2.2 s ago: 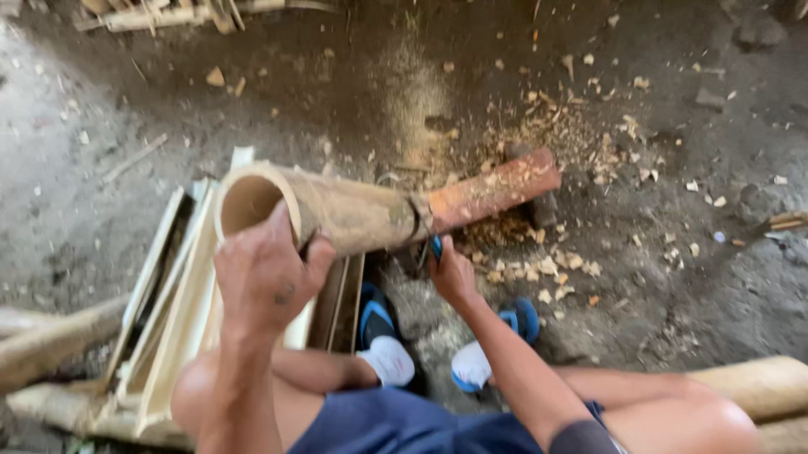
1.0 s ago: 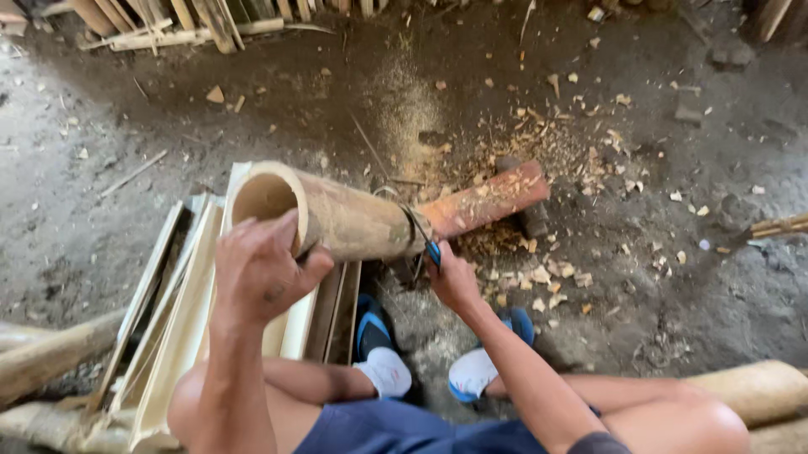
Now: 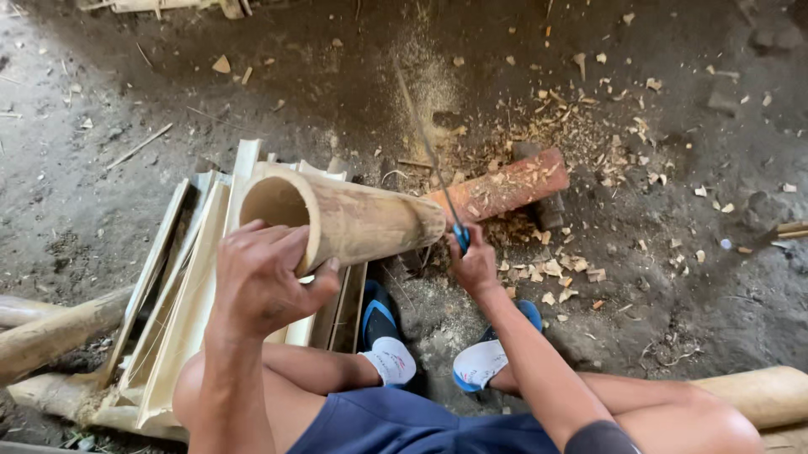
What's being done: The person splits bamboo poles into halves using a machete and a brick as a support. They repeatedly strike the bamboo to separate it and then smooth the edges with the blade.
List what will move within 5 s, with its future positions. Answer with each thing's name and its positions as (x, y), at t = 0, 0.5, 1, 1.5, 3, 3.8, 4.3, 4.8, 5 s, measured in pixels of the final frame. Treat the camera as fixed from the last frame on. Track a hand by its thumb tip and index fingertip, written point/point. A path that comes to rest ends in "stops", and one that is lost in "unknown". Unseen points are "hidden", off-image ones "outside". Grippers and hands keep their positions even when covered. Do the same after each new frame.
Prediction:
machete with blue handle: (436, 170) (448, 166) (459, 203) (503, 212) (531, 161) (509, 162) (487, 174) (452, 236) (456, 239)
hollow bamboo section: (351, 223) (347, 197) (397, 192) (448, 213) (502, 230) (490, 225) (487, 242) (488, 307) (489, 306)
left hand: (328, 251)/(310, 241) (338, 219)/(311, 221) (385, 215)/(355, 184) (476, 230)/(405, 169) (517, 273)/(429, 177) (474, 114)/(481, 119) (475, 159)/(481, 109) (451, 269)/(482, 241) (459, 254)/(485, 243)
right hand: (451, 234)/(462, 220) (443, 235)/(453, 233) (472, 258)/(479, 244) (508, 292)/(520, 268) (564, 326)/(573, 304) (564, 258)/(573, 247) (559, 285)/(566, 265) (513, 378)/(535, 337) (509, 385)/(533, 345)

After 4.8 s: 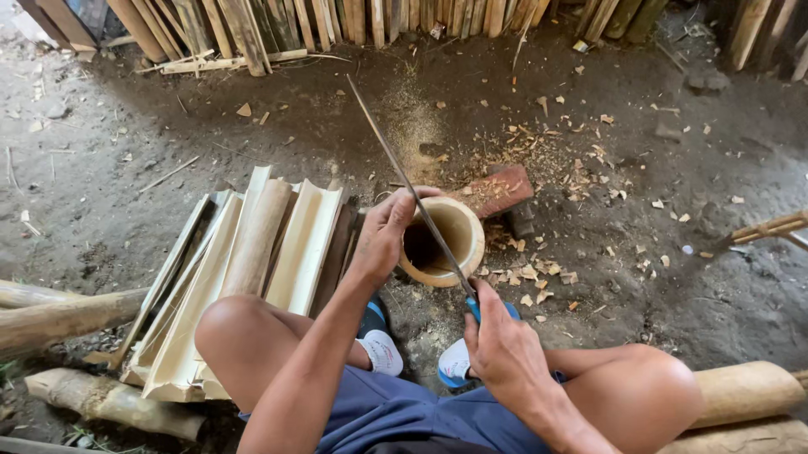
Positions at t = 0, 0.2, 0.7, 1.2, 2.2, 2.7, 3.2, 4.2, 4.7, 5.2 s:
machete with blue handle: (414, 199) (417, 201) (413, 198) (422, 187) (410, 210) (420, 204) (456, 241) (433, 193) (443, 211) (476, 181)
hollow bamboo section: (437, 240) (440, 245) (437, 243) (436, 230) (432, 252) (436, 245) (456, 247) (422, 165) (446, 166) (493, 200)
left hand: (405, 199)/(433, 196) (414, 198)/(436, 199) (410, 198)/(429, 200) outside (396, 186)/(439, 207) (324, 41)/(322, 8) (437, 171)/(434, 185) (392, 116)/(369, 131) (411, 131)/(404, 134) (522, 251)/(524, 227)
right hand: (467, 318)/(481, 279) (463, 323)/(480, 286) (462, 320)/(477, 299) (468, 297)/(483, 282) (457, 328)/(472, 306) (465, 322)/(479, 305) (516, 312)/(523, 274) (457, 220)/(458, 215) (445, 228)/(449, 222) (543, 234)/(534, 214)

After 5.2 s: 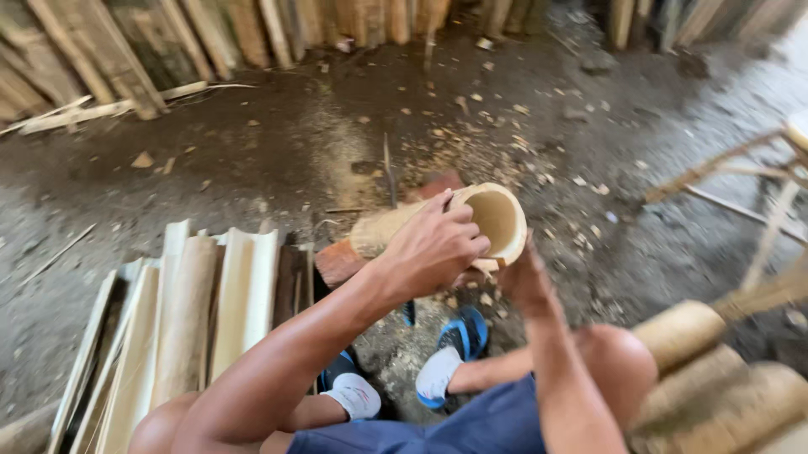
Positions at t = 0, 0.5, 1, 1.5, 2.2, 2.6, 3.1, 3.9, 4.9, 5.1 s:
machete with blue handle: (393, 195) (393, 195) (393, 195) (393, 195) (469, 287) (468, 290) (407, 266) (358, 199) (350, 191) (373, 202)
hollow bamboo section: (436, 227) (476, 248) (465, 245) (437, 208) (384, 206) (365, 187) (344, 228) (373, 251) (384, 239) (390, 237)
split bamboo half: hidden hidden hidden (513, 241) (501, 257) stops
left hand: (477, 278)/(473, 252) (569, 295)/(564, 289) (552, 303)/(548, 298) (502, 228)/(485, 217) (424, 221)/(406, 220) (408, 188)/(393, 190) (372, 242)/(363, 218) (389, 280)/(344, 254) (393, 269)/(355, 253) (342, 257)/(298, 231)
right hand: (491, 249)/(478, 229) (557, 243)/(556, 235) (541, 245)/(545, 242) (601, 228)/(610, 214) (411, 297)/(413, 314) (419, 294)/(412, 304) (417, 305)/(426, 300) (415, 318)/(421, 285) (436, 303)/(449, 281) (430, 282)/(440, 265)

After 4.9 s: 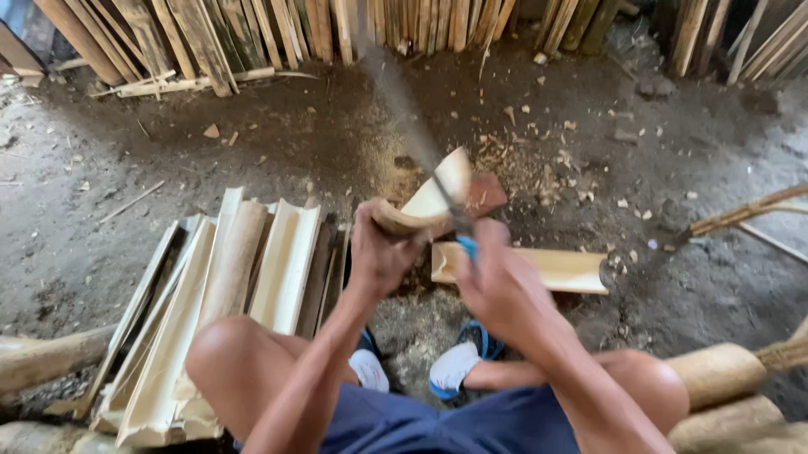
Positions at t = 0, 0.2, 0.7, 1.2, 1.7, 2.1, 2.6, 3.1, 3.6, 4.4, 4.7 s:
machete with blue handle: (414, 129) (430, 152) (483, 164) (501, 134) (538, 214) (463, 254) (551, 232) (567, 220) (548, 206) (349, 217) (393, 206)
hollow bamboo section: (425, 202) (431, 199) (454, 205) (465, 202) (412, 204) (501, 144) (475, 216) (485, 236) (486, 241) (270, 271) (284, 268)
split bamboo slat: hidden hidden hidden hidden (478, 232) (478, 232) (478, 232) (478, 232) (476, 235) (250, 283) (302, 200)
left hand: (428, 231)/(397, 210) (387, 207)/(354, 173) (460, 139)/(466, 136) (510, 225)/(486, 197) (445, 225)/(390, 167) (486, 202)/(478, 125) (498, 233)/(503, 182) (485, 257)/(481, 220) (488, 261)/(488, 212) (294, 281)/(246, 250) (380, 248)/(371, 225)
right hand: (466, 261)/(482, 245) (462, 247)/(474, 235) (504, 236)/(513, 229) (510, 241)/(526, 234) (513, 276)/(527, 282) (446, 302)/(451, 309) (502, 276)/(502, 289) (509, 273)/(507, 285) (500, 266)/(500, 276) (353, 272)/(362, 279) (393, 265)/(400, 272)

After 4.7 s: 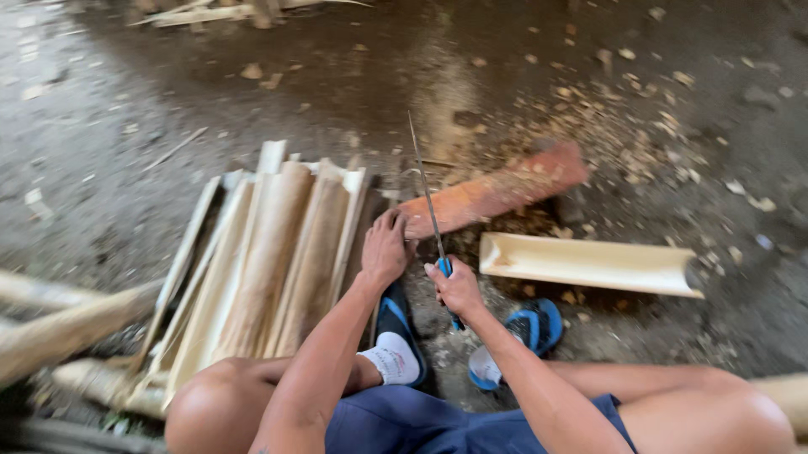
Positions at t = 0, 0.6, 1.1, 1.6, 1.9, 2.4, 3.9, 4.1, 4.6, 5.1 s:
machete with blue handle: (432, 217) (584, 252) (638, 178) (525, 174) (510, 184) (503, 159) (555, 156) (600, 145) (677, 250) (560, 242)
split bamboo half: (587, 265) (576, 269) (573, 142) (488, 239) (494, 244) (498, 233) (538, 233) (571, 268) (528, 281) (542, 183)
left hand: (415, 245)/(406, 218) (529, 282)/(526, 274) (509, 240)/(475, 215) (490, 260)/(451, 227) (493, 266)/(458, 238) (485, 265)/(450, 233) (573, 230)/(583, 211) (612, 331)/(623, 275) (525, 299)/(525, 284) (514, 237)/(500, 165)
right hand: (428, 267)/(437, 274) (557, 282)/(559, 293) (566, 298)/(588, 279) (526, 343)/(550, 297) (521, 343)/(541, 297) (548, 331)/(570, 311) (594, 261)/(608, 268) (606, 273)/(624, 273) (658, 291)/(667, 302) (537, 285)/(540, 305)

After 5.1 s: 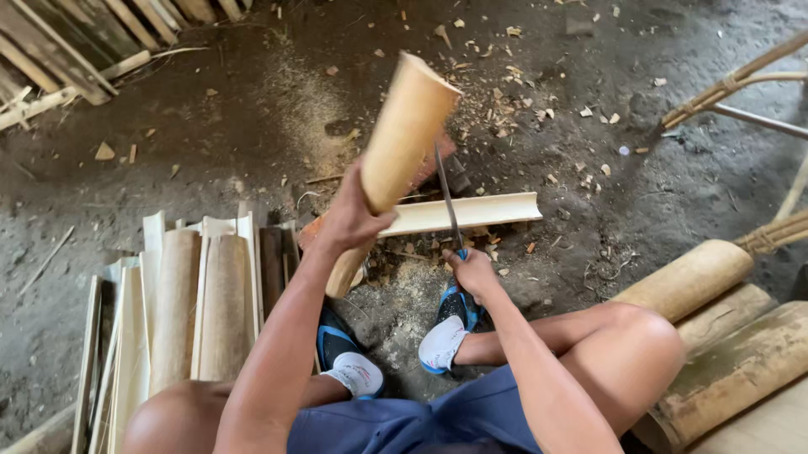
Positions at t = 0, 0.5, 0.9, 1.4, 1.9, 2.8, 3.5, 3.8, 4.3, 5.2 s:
machete with blue handle: (449, 206) (541, 243) (516, 215) (348, 205) (96, 339) (181, 245) (727, 293) (757, 386) (742, 393) (722, 229)
split bamboo half: (391, 158) (468, 209) (452, 227) (225, 237) (26, 449) outside hidden hidden hidden hidden
split bamboo slat: (448, 213) (448, 213) (450, 206) (200, 248) outside outside hidden hidden hidden hidden
green-stained bamboo tube: (730, 372) (730, 372) (730, 372) (730, 372) (730, 372) (730, 372) (730, 372) (730, 372) (699, 365) (629, 181)
left hand: (393, 215)/(356, 154) (475, 235)/(487, 175) (454, 250)/(475, 195) (265, 261)/(232, 190) (102, 429)/outside (145, 279)/(127, 257) (652, 341)/(667, 323) (673, 401)/(676, 374) (628, 404)/(612, 344) (561, 365)/(516, 258)
right hand: (445, 251)/(454, 268) (514, 249)/(508, 260) (487, 241)/(487, 253) (349, 253)/(361, 263) (172, 363)/(199, 349) (231, 294)/(259, 292) (668, 354)/(658, 365) (702, 412)/(703, 413) (684, 409)/(674, 412) (635, 300)/(619, 294)

